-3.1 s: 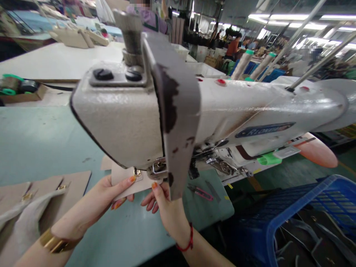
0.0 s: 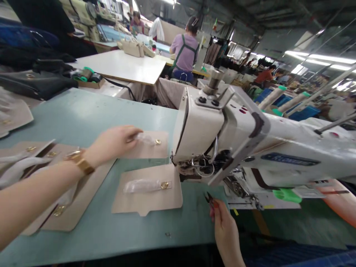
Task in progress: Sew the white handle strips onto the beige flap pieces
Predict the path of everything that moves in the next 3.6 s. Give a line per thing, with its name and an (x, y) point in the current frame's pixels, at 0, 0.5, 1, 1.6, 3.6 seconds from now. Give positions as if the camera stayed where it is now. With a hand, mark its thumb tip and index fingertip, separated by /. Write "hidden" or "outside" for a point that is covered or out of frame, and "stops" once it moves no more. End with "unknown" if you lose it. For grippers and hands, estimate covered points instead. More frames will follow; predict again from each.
beige flap with white handle: (148, 189) (148, 189) (148, 189) (150, 185) (141, 178)
beige flap with white handle: (145, 145) (157, 117) (177, 75) hidden hidden
pink thread snips: (210, 202) (163, 174) (201, 202) (204, 193) (204, 193)
right hand: (215, 204)/(209, 202) (163, 178)/(168, 180) (202, 207)/(198, 209) (174, 188)/(172, 204) (172, 190)/(167, 207)

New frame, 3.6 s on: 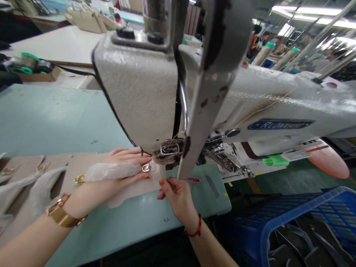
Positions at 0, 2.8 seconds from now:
beige flap with white handle: (114, 178) (121, 167)
left hand: (145, 174)/(149, 160) (157, 161)/(149, 174)

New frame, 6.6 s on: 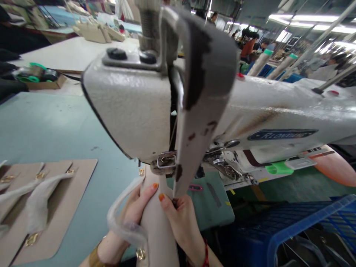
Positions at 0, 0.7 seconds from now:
beige flap with white handle: (156, 219) (154, 210)
left hand: (157, 181)/(159, 182) (157, 167)/(160, 164)
right hand: (161, 195)/(163, 209) (159, 180)/(161, 193)

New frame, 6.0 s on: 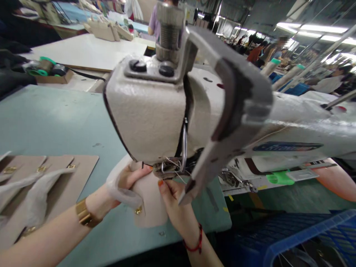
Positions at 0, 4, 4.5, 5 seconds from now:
beige flap with white handle: (147, 197) (151, 187) (147, 188) (143, 183)
right hand: (160, 181)/(161, 200) (172, 177)/(175, 190) (165, 179)/(163, 191) (161, 180)/(156, 189)

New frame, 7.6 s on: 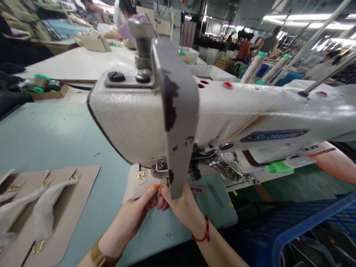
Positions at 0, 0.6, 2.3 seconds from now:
beige flap with white handle: (142, 182) (138, 177) (132, 190)
left hand: (160, 186)/(162, 202) (156, 175)/(156, 178) (162, 208)/(159, 197)
right hand: (160, 186)/(161, 202) (164, 189)/(161, 201) (176, 211)/(172, 218)

